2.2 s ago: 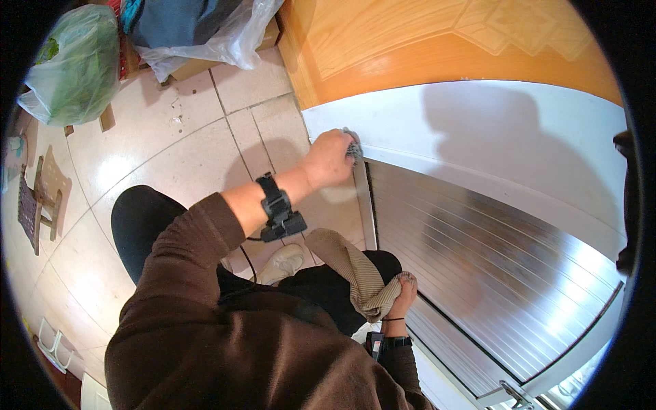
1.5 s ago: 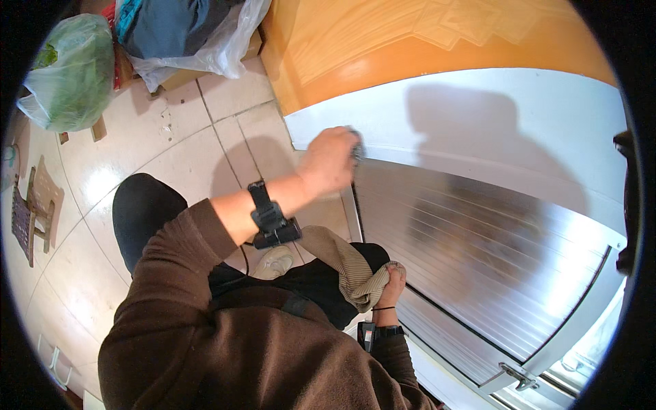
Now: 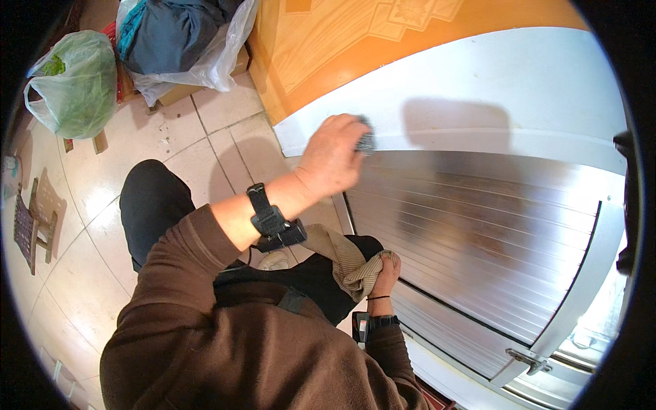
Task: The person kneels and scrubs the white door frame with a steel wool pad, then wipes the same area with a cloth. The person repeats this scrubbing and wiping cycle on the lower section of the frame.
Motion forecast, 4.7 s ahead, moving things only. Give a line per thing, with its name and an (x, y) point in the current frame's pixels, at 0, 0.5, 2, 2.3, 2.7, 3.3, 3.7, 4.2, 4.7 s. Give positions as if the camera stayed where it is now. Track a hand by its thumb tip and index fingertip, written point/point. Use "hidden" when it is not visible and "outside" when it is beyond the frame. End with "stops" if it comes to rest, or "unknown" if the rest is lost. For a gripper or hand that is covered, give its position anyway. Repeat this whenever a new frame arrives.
steel wool pad: (365, 136) (359, 116) (311, 129) (312, 129) (311, 130) (312, 129) (312, 128) (363, 113) (345, 116)
left hand: (352, 153)/(359, 133) (354, 137)/(351, 110) (318, 136)/(304, 120) (315, 136)/(303, 119) (310, 138)/(302, 122) (312, 138)/(304, 125) (313, 137)/(305, 125) (362, 138)/(364, 120) (346, 139)/(350, 124)

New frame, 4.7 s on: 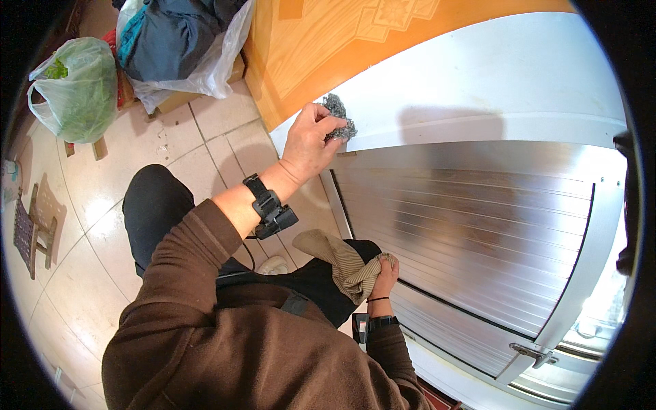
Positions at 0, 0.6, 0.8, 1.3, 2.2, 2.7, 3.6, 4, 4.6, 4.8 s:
steel wool pad: (338, 118) (370, 107) (333, 120) (323, 120) (313, 125) (312, 126) (380, 110) (449, 80) (426, 90) (479, 72)
beige striped cloth: (347, 268) (348, 267) (348, 267) (348, 267) (347, 267) (347, 266) (344, 262) (341, 258) (340, 253) (339, 252)
left hand: (340, 141)/(343, 125) (359, 140)/(370, 125) (336, 141)/(348, 127) (328, 136)/(330, 121) (321, 133)/(313, 119) (321, 125)/(315, 114) (384, 128)/(394, 102) (440, 109)/(464, 89) (409, 109)/(440, 95) (446, 88)/(492, 73)
right hand: (383, 257)/(385, 253) (382, 258)/(383, 254) (383, 257)/(384, 254) (383, 257)/(385, 252) (384, 258)/(385, 253) (382, 256)/(384, 252) (374, 250)/(378, 247) (373, 245)/(376, 242) (374, 242)/(376, 243) (371, 240)/(376, 239)

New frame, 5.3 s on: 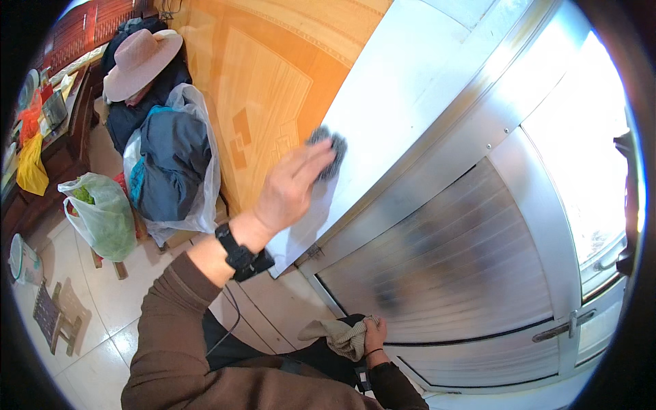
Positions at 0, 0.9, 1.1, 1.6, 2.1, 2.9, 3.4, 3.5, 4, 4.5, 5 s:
steel wool pad: (328, 153) (308, 181) (331, 152) (381, 113) (398, 83) (440, 34) (398, 82) (423, 54) (396, 20) (393, 35) (319, 169)
left hand: (307, 172)/(331, 153) (299, 189)/(315, 174) (308, 179)/(325, 164) (356, 146)/(380, 132) (370, 111)/(405, 98) (407, 52)/(440, 37) (372, 108)/(403, 96) (390, 81)/(422, 71) (359, 48)/(399, 27) (357, 59)/(397, 35) (312, 188)/(325, 162)

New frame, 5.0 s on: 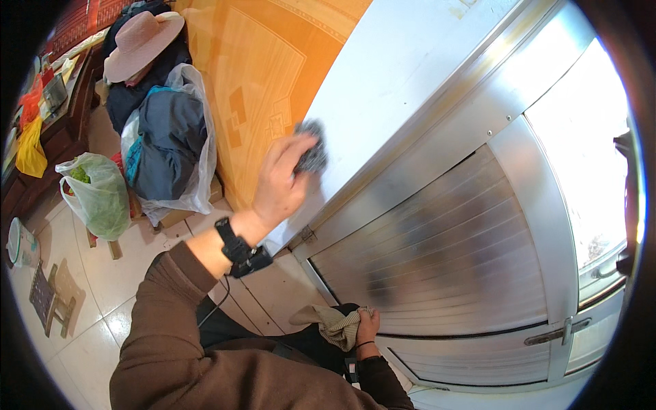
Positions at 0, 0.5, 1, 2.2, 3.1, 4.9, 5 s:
steel wool pad: (311, 148) (293, 189) (349, 267) (365, 271) (360, 303) stops
beige striped cloth: (334, 325) (334, 323) (312, 316) (301, 121) (341, 124) (274, 213) (275, 208)
left hand: (303, 167)/(317, 140) (281, 207)/(300, 190) (324, 284)/(345, 276) (297, 120)/(296, 92) (345, 152)/(347, 119) (276, 207)/(274, 199) (276, 205)/(275, 198)
right hand: (361, 309)/(364, 308) (358, 306)/(364, 300) (350, 274)/(322, 263) (357, 277)/(350, 268) (357, 300)/(352, 305) (354, 305)/(354, 313) (353, 304)/(353, 313)

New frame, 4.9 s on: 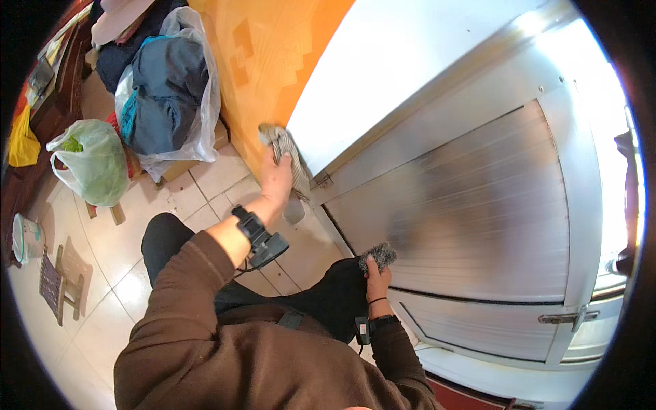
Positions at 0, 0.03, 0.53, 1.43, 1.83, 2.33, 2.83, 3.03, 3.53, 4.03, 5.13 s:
steel wool pad: (378, 257) (377, 258) (377, 256) (382, 265) (393, 280) (408, 319) (399, 282) (402, 286) (410, 313) (390, 263) (385, 259)
beige striped cloth: (286, 156) (287, 150) (337, 28) (277, 193) (246, 199) (261, 190) (282, 166) (276, 170) (268, 193) (286, 173) (270, 171)
left hand: (289, 150)/(285, 141) (288, 147)/(287, 139) (489, 26)/outside (276, 202)/(269, 189) (256, 205)/(238, 203) (268, 192)/(265, 189) (302, 176)/(285, 166) (288, 173)/(287, 170) (275, 193)/(274, 196) (303, 183)/(288, 178) (275, 168)/(271, 161)
right hand: (370, 257)/(369, 265) (369, 257)/(368, 265) (368, 255)/(366, 264) (371, 264)/(372, 269) (386, 279)/(387, 286) (405, 318)/(400, 322) (393, 281)/(394, 287) (397, 287)/(397, 293) (405, 313)/(403, 318) (383, 262)/(385, 269) (378, 258)/(379, 266)

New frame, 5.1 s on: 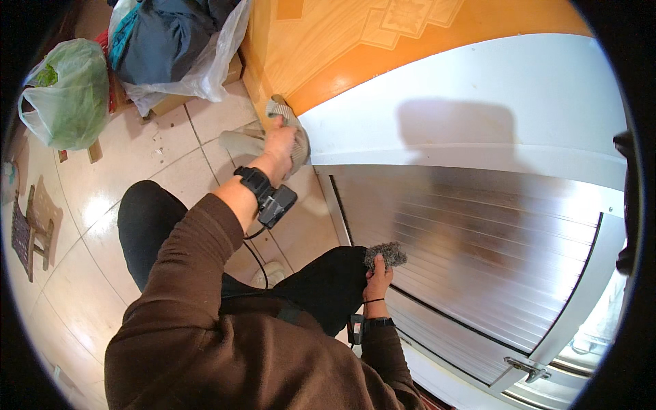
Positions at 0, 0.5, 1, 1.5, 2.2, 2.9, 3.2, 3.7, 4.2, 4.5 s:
steel wool pad: (385, 255) (383, 249) (385, 259) (386, 258) (382, 253) (383, 258) (383, 258) (384, 255) (366, 249) (364, 255)
beige striped cloth: (286, 128) (365, 109) (257, 99) (326, 138) (544, 109) (326, 144) (290, 162) (320, 135) (318, 200) (297, 191)
left hand: (292, 127)/(289, 116) (362, 125)/(366, 85) (261, 92)/(254, 73) (332, 125)/(321, 107) (502, 127)/(552, 116) (323, 169)/(326, 159) (290, 154)/(289, 142) (328, 148)/(324, 124) (320, 205)/(322, 188) (302, 193)/(301, 173)
right hand: (379, 254)/(376, 260) (377, 248)/(376, 255) (380, 257)/(378, 263) (380, 258)/(378, 262) (374, 250)/(372, 258) (377, 257)/(376, 262) (377, 255)/(374, 262) (378, 253)/(375, 262) (366, 252)/(354, 244) (358, 258)/(349, 251)

